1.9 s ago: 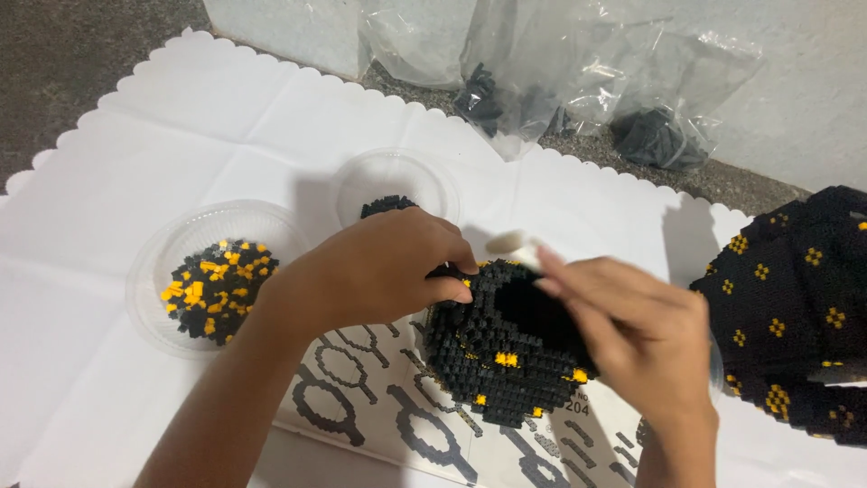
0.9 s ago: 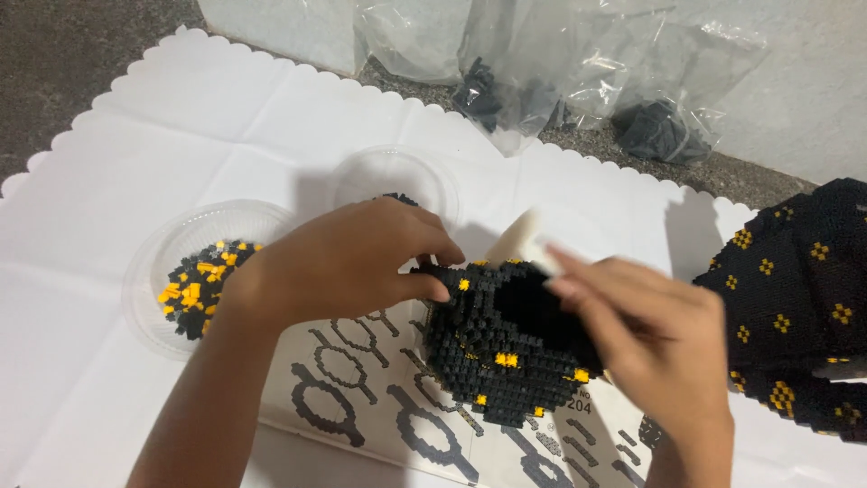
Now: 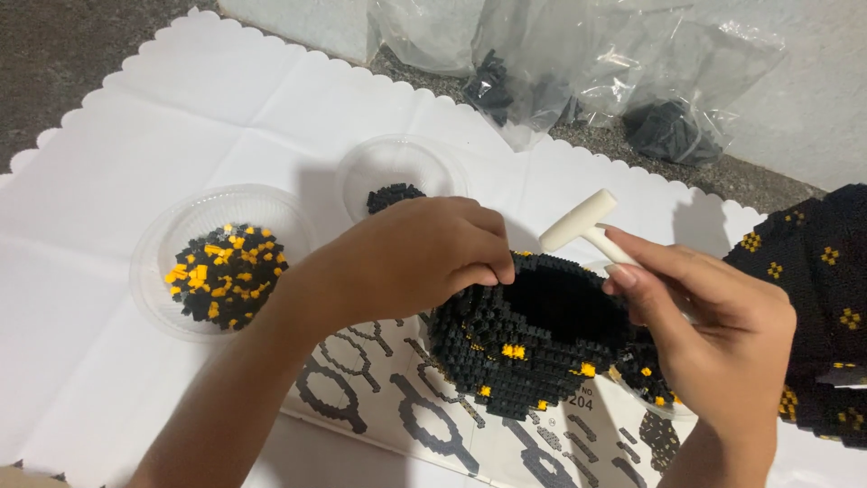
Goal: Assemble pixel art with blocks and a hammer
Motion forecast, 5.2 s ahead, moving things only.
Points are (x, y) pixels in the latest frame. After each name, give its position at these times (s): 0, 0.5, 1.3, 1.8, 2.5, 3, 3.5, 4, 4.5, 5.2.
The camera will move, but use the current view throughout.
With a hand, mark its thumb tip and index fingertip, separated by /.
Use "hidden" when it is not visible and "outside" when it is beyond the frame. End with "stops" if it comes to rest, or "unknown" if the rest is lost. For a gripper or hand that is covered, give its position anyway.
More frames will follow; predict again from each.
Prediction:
small white hammer: (593, 235) (661, 219) (622, 244) (566, 249) (549, 251) (552, 257) (546, 270) stops
black and yellow block teapot model: (520, 335) (520, 335) (520, 335) (520, 335) (501, 352) (501, 362) (502, 352) stops
left hand: (498, 271)/(504, 288) (495, 274)/(506, 286) (383, 246)/(382, 248) (218, 261)/(260, 255) (207, 242)/(236, 245) (450, 281)/(467, 280) (460, 304)/(475, 300) (470, 318)/(471, 316) stops
right hand: (620, 268)/(617, 236) (675, 250)/(677, 223) (639, 266)/(624, 317) (519, 308)/(563, 305) (512, 318)/(543, 304) (505, 332)/(505, 270) (502, 354)/(496, 274) (506, 364)/(504, 308) stops

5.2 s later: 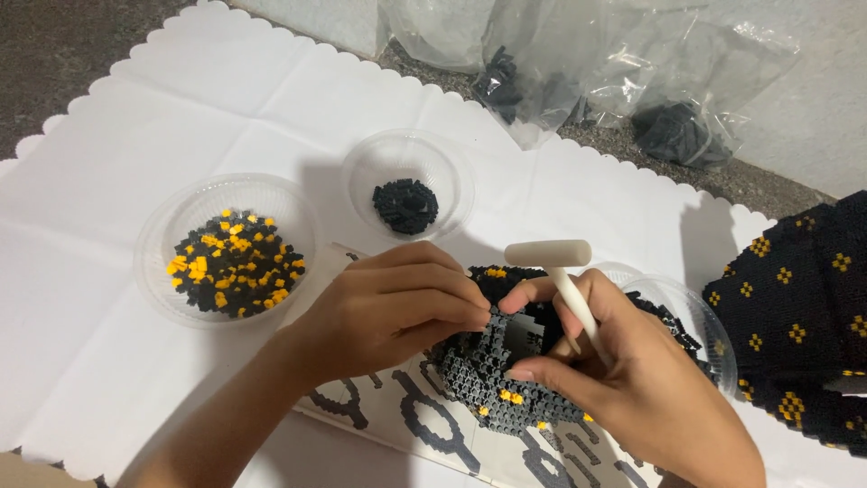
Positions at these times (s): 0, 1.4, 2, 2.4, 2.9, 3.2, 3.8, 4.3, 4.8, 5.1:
left hand: (474, 325)/(481, 318) (460, 310)/(474, 307) (466, 316)/(477, 307) (467, 313)/(477, 304) (465, 312)/(477, 307) (460, 307)/(476, 307) (473, 298)/(481, 305) (473, 300)/(476, 303) (465, 308)/(471, 302) (466, 307)/(473, 301)
right hand: (511, 371)/(510, 311) (510, 356)/(510, 303) (511, 350)/(520, 307) (510, 351)/(512, 290) (510, 347)/(521, 308) (509, 346)/(520, 307) (507, 340)/(558, 334) (515, 346)/(548, 320) (510, 347)/(527, 312) (512, 344)/(575, 334)

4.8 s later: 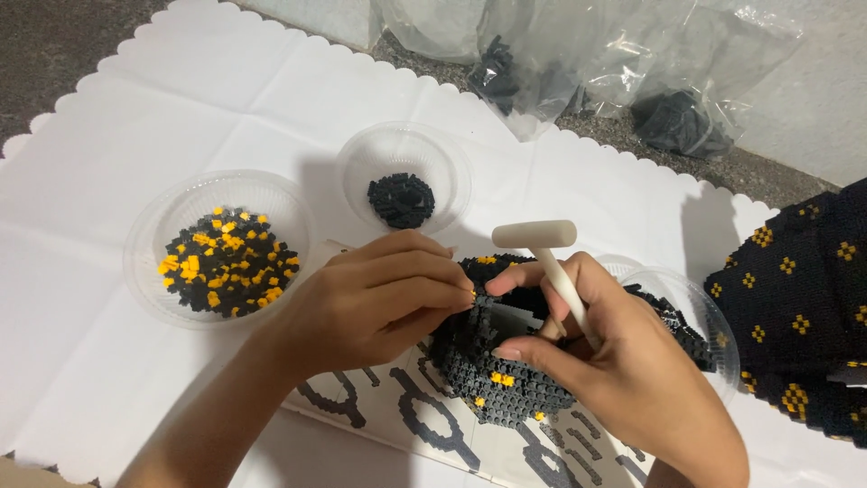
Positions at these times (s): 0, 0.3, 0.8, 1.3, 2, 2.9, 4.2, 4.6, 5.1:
small white hammer: (547, 259) (547, 259) (544, 259) (546, 258) (565, 233) (566, 230) (514, 273) (524, 266) (536, 249)
tiny yellow block: (473, 294) (473, 293) (473, 294) (474, 288) (474, 272) stops
left hand: (457, 305)/(463, 299) (458, 304)/(465, 298) (456, 306)/(463, 300) (443, 303)/(463, 299) (470, 277)/(486, 263) (476, 277)/(483, 245) (398, 213)/(412, 209) (435, 265)/(440, 250) (433, 269)/(436, 260)
right hand: (505, 343)/(521, 308) (506, 341)/(570, 330) (504, 341)/(570, 328) (506, 340)/(569, 330) (520, 312)/(539, 284) (577, 260)/(579, 228) (554, 306)/(533, 277) (571, 294)/(545, 283) (582, 282)/(552, 283)

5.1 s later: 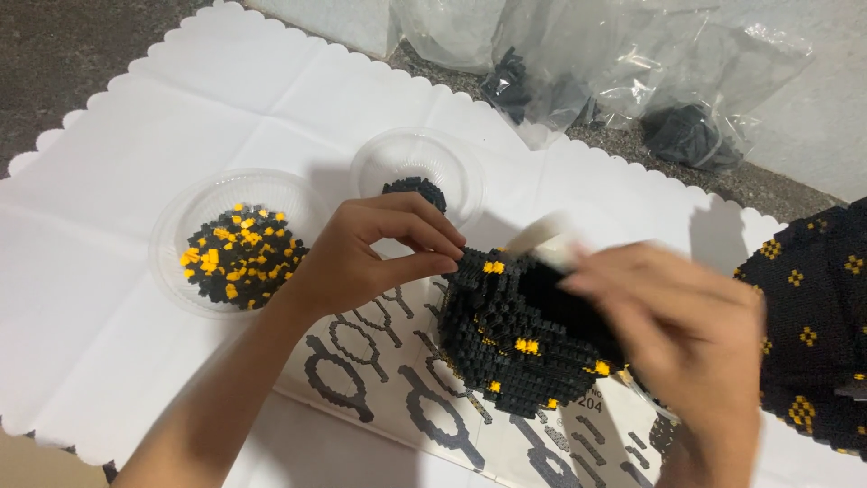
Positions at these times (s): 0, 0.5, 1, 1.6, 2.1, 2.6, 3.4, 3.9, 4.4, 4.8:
small white hammer: (553, 249) (538, 251) (571, 229) (520, 241) (521, 243) (521, 242) (560, 236) (541, 245) stops
left hand: (453, 266)/(456, 258) (402, 188)/(413, 182) (273, 188)/(297, 209) (274, 246)/(301, 234) (270, 243)/(304, 248) (370, 180)/(376, 172) (486, 278)/(486, 261) (498, 275)/(494, 270) stops
right hand: (597, 282)/(568, 282) (565, 289)/(548, 246) (584, 258)/(574, 237) (541, 265)/(534, 266) (541, 266)/(536, 269) (541, 266)/(532, 266) (570, 261)/(565, 248) (556, 263)/(539, 257) (553, 264)/(538, 263) (551, 265)/(540, 266)

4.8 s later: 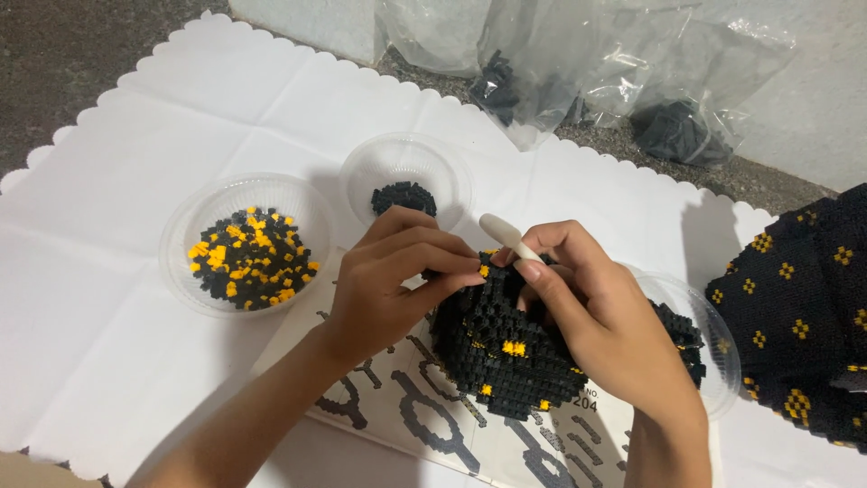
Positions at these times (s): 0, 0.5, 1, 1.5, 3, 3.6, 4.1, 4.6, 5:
small white hammer: (519, 247) (517, 246) (515, 247) (516, 247) (509, 259) (546, 230) (506, 256) (509, 260) (519, 250)
left hand: (480, 274)/(471, 273) (473, 272)/(471, 272) (470, 273)/(468, 275) (469, 275)/(468, 277) (471, 278)/(470, 263) (400, 217)/(407, 223) (398, 222)/(405, 229) (415, 250)/(425, 230) (413, 272)/(420, 263)
right hand: (529, 262)/(518, 264) (528, 263)/(520, 262) (526, 260)/(514, 264) (528, 263)/(516, 262) (548, 284)/(517, 252) (571, 269)/(556, 240) (538, 285)/(515, 254) (549, 286)/(521, 257) (542, 275)/(530, 246)

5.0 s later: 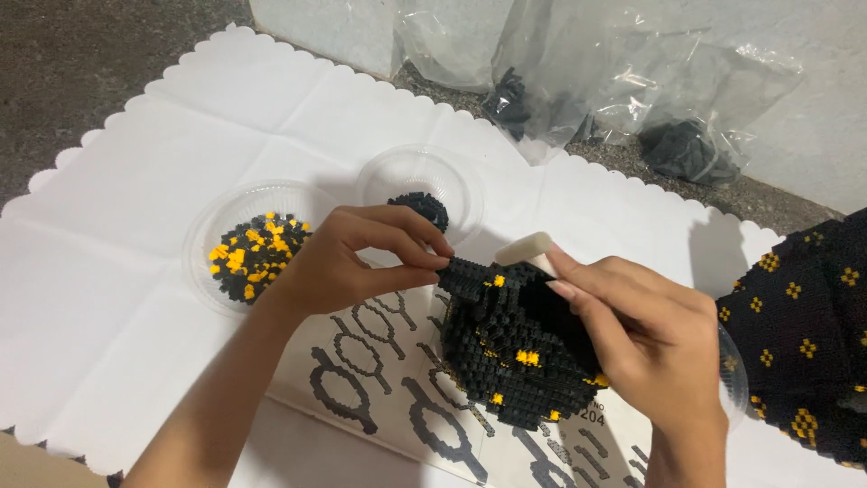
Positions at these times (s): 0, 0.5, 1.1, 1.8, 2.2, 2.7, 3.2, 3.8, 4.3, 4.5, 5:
small white hammer: (539, 260) (513, 261) (512, 248) (517, 251) (515, 251) (533, 258) (529, 257) (571, 237) (552, 258) (559, 255) (566, 254)
left hand: (435, 279)/(442, 270) (441, 279)/(440, 279) (316, 207)/(311, 222) (291, 219)/(300, 222) (332, 234)/(332, 242) (343, 233)/(344, 235) (295, 209)/(298, 214) (274, 248)/(301, 249) (279, 241)/(291, 254) (276, 238)/(287, 253) (284, 235)/(290, 244)
right hand: (562, 285)/(551, 257) (543, 295)/(520, 264) (537, 282)/(518, 246) (543, 280)/(520, 249) (541, 282)/(523, 249) (565, 293)/(538, 252) (564, 294)/(542, 254) (597, 277)/(588, 235) (594, 292)/(563, 252) (600, 288)/(571, 248) (603, 288)/(581, 250)

